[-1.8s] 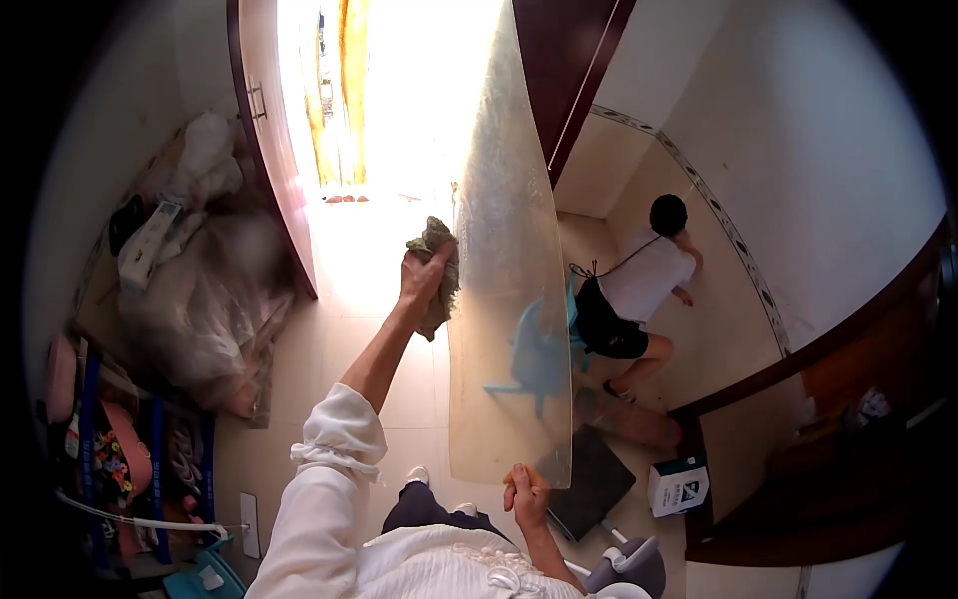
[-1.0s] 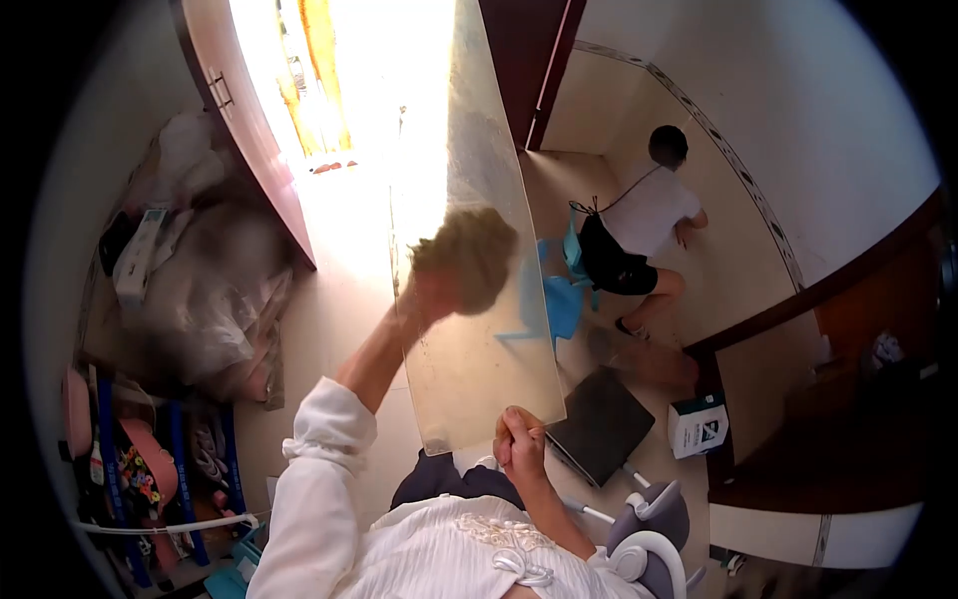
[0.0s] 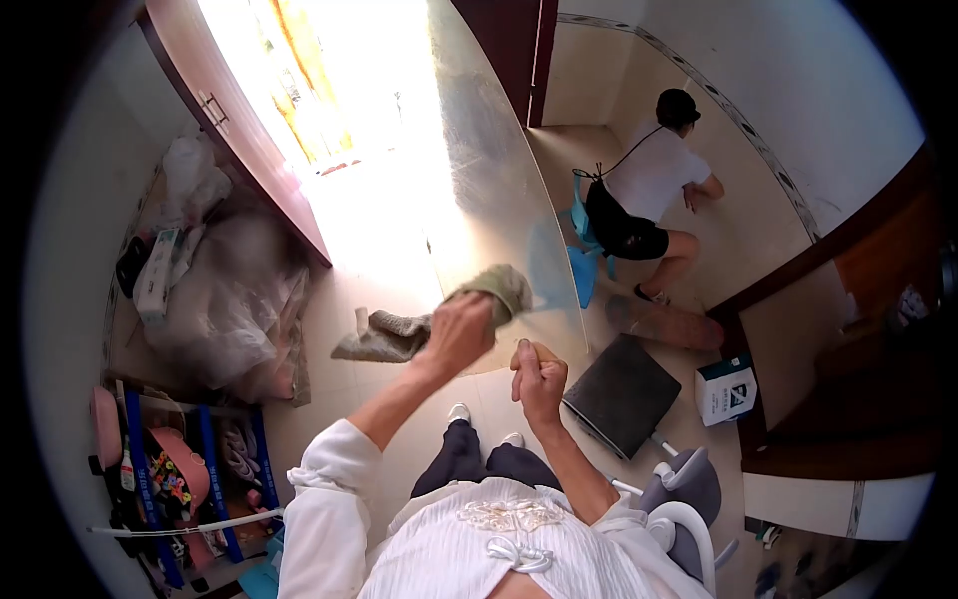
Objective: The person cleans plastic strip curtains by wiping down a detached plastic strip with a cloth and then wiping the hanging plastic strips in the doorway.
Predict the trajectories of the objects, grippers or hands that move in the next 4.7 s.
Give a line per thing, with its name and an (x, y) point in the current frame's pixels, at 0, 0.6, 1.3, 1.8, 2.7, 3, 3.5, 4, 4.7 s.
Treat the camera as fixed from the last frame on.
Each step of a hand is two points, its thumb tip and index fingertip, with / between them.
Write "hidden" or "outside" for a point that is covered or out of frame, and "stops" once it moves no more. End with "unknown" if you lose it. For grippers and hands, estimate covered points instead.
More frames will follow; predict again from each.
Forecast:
olive green cloth: (476, 299) (467, 282) (423, 333) (383, 307) (444, 281) (418, 276) (408, 297) (476, 405) (408, 132)
clear plastic curtain strip: (472, 157) (467, 186) (397, 186) (430, 168) (459, 175) (432, 183) (466, 196) (460, 183) (437, 90)
left hand: (488, 325)/(486, 315) (462, 303)/(463, 294) (419, 297)/(433, 295) (395, 318)/(400, 318) (436, 290)/(433, 284) (414, 236)/(437, 239) (393, 231)/(428, 241) (492, 376)/(496, 366) (410, 94)/(425, 103)
right hand: (524, 343)/(515, 371) (523, 342)/(512, 373) (496, 307)/(477, 308) (468, 290)/(458, 305) (497, 323)/(481, 342) (495, 323)/(480, 348) (512, 333)/(506, 359) (515, 343)/(510, 365) (499, 333)/(496, 350)

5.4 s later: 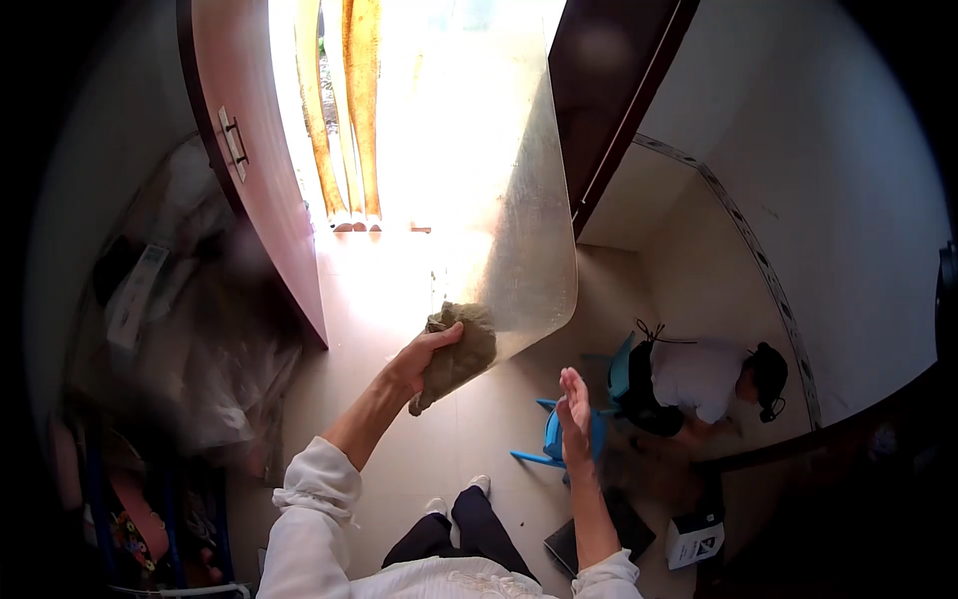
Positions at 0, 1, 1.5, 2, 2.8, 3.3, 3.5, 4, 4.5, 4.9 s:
olive green cloth: (458, 350) (492, 260) (443, 371) (520, 301) (454, 345) (523, 324) (500, 338) (538, 302) (470, 250) (454, 341)
clear plastic curtain strip: (501, 157) (535, 212) (496, 212) (497, 187) (534, 193) (522, 203) (519, 201) (534, 197) (515, 197) (505, 214)
left hand: (460, 322)/(478, 326) (494, 230)/(506, 242) (453, 341)/(458, 349) (514, 322)/(527, 301) (454, 310)/(466, 308) (510, 309)/(531, 328) (496, 302)/(522, 318) (521, 286)/(540, 299) (446, 188)/(488, 198) (465, 331)/(473, 328)
right hand: (564, 402)/(572, 375) (520, 342)/(520, 345) (501, 342)/(502, 339) (501, 353)/(496, 333) (540, 338)/(533, 345) (519, 350)/(523, 351) (512, 347)/(516, 346) (522, 354)/(529, 366) (494, 359)/(504, 376) (503, 355)/(514, 376)

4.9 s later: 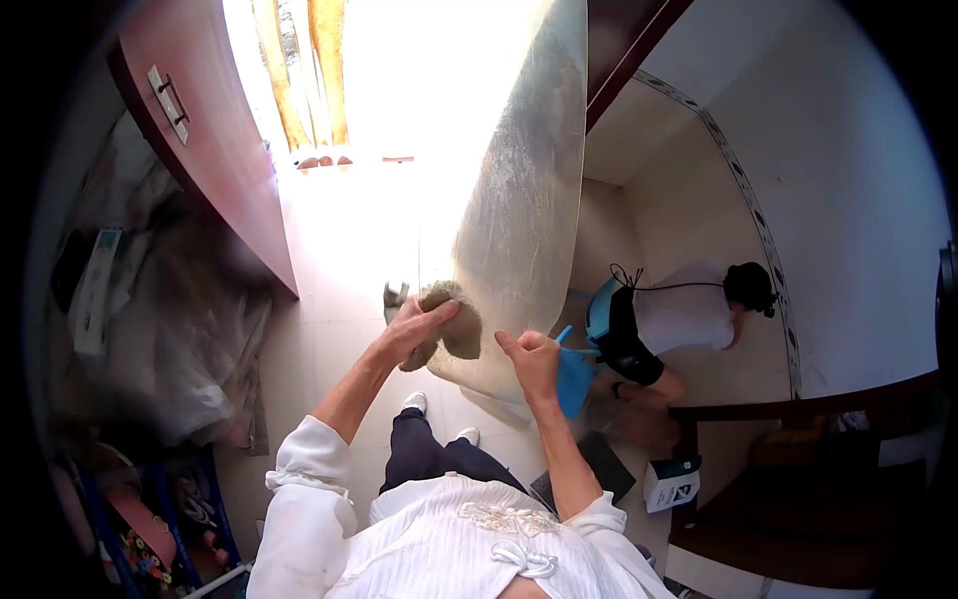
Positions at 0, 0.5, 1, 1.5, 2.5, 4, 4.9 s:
olive green cloth: (445, 323) (455, 206) (433, 351) (402, 305) (462, 338) (446, 64) (389, 76)
clear plastic curtain strip: (504, 165) (503, 141) (497, 156) (510, 144) (503, 138) (492, 53) (472, 5)
left hand: (458, 312)/(466, 305) (458, 165)/(479, 176) (441, 314)/(454, 310) (430, 370)/(439, 351) (493, 366)/(498, 354) (466, 71)/(467, 65) (413, 80)/(407, 87)
right hand: (501, 333)/(514, 357) (489, 340)/(501, 360) (490, 333)/(502, 354) (505, 344)/(498, 316) (523, 355)/(506, 314) (446, 294)/(438, 291) (466, 111)/(459, 119)

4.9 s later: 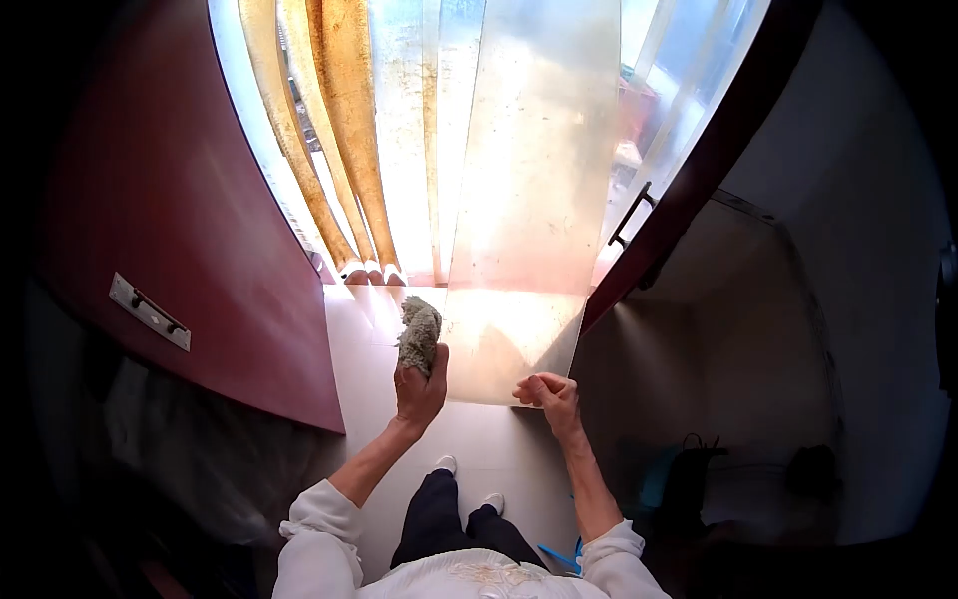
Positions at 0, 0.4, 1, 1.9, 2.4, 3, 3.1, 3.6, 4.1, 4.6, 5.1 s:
olive green cloth: (418, 334) (475, 246) (507, 222) (474, 132) (467, 321) (481, 96) (488, 96) (469, 302) (426, 362) (445, 252) (459, 447)
clear plastic curtain strip: (536, 172) (564, 148) (585, 127) (496, 115) (515, 131) (525, 74) (537, 61) (550, 66) (546, 95) (547, 96) (530, 103)
left hand: (452, 349)/(446, 348) (517, 241)/(516, 215) (543, 251)/(544, 232) (536, 150)/(528, 146) (480, 384)/(491, 374) (553, 88)/(534, 57) (555, 92)/(530, 57) (478, 289)/(475, 290) (453, 348)/(450, 361) (464, 216)/(487, 234) (487, 425)/(483, 432)
right hand: (529, 380)/(519, 386) (495, 378)/(483, 390) (498, 376)/(488, 391) (443, 353)/(438, 367) (488, 367)/(479, 373) (469, 376)/(463, 387) (471, 373)/(464, 384) (484, 357)/(477, 369) (522, 340)/(517, 356) (521, 360)/(521, 389) (548, 360)/(557, 392)

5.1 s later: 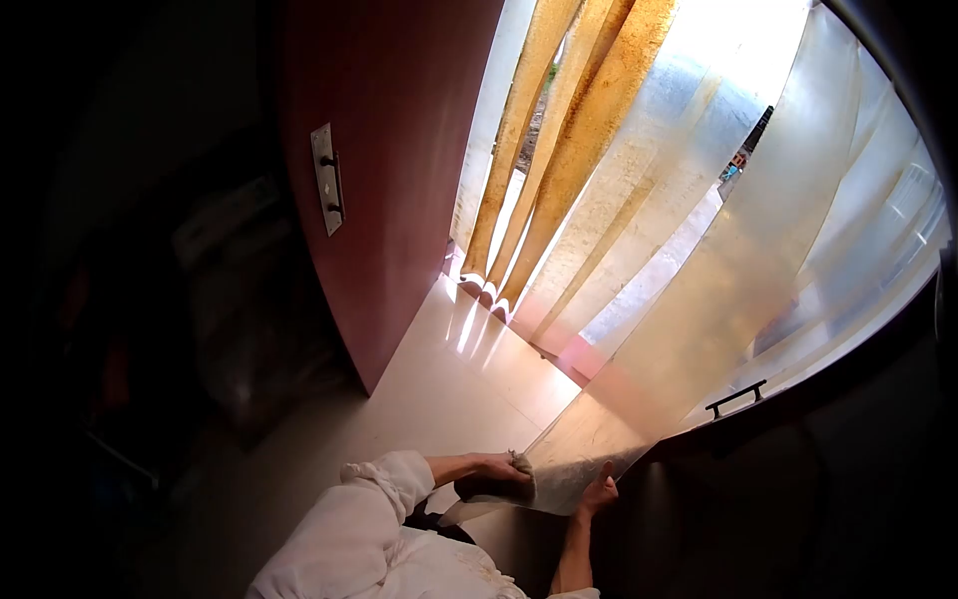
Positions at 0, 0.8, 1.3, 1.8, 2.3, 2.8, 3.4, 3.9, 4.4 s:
olive green cloth: (498, 482) (493, 433) (513, 256) (546, 285) (489, 277) (526, 244) (563, 210) (538, 184) (483, 175)
clear plastic curtain strip: (726, 270) (735, 262) (742, 240) (738, 140) stops
clear plastic curtain strip with dirt specks: (671, 187) (671, 187) (671, 187) (671, 187) (671, 187) (712, 148) (720, 147) (727, 133) (727, 133)
yellow stained plastic curtain strip: (584, 135) (584, 135) (584, 135) (584, 135) (584, 135) (584, 135) (584, 135) (584, 135) (607, 66)
left hand: (534, 481)/(525, 484) (515, 420)/(507, 419) (477, 265)/(507, 257) (501, 252)/(530, 260) (465, 258)/(489, 260) (498, 228)/(522, 233) (548, 193)/(566, 199) (522, 167)/(541, 173) (466, 162)/(482, 167)
right hand: (610, 463)/(597, 491) (581, 475)/(576, 486) (597, 437)/(595, 448) (604, 382)/(598, 388) (648, 199)/(652, 196) (681, 175)/(703, 186) (687, 207)/(684, 211) (609, 141)/(619, 138) (607, 127)/(602, 128)

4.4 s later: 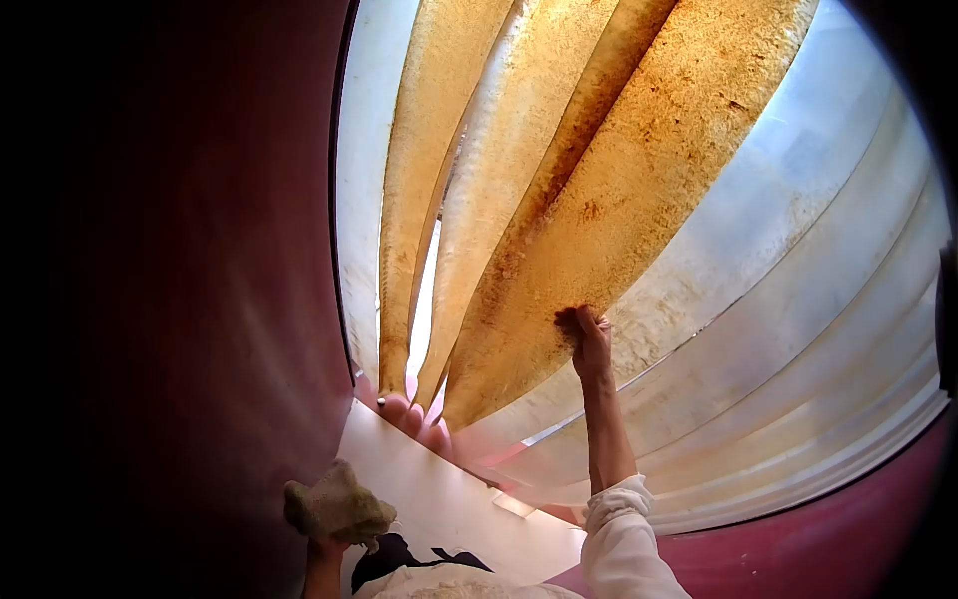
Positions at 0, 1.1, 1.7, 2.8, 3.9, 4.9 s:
olive green cloth: (340, 508) (353, 480) (367, 525) (607, 471) (741, 490) (826, 259)
clear plastic curtain strip with dirt specks: (786, 292) (786, 292) (763, 355) (746, 330) (783, 363) (781, 338)
yellow stained plastic curtain strip: (621, 202) (648, 152) (647, 195) stops
left hand: (302, 496)/(335, 471) (322, 460)/(373, 448) (331, 500)/(377, 494) (611, 509)/(624, 475) (737, 495)/(741, 480) (830, 286)/(823, 275)
right hand: (582, 307)/(570, 310) (571, 328)/(566, 336) (732, 450)/(730, 447) (690, 468)/(678, 456) (697, 528)/(692, 524) (706, 488)/(692, 490)

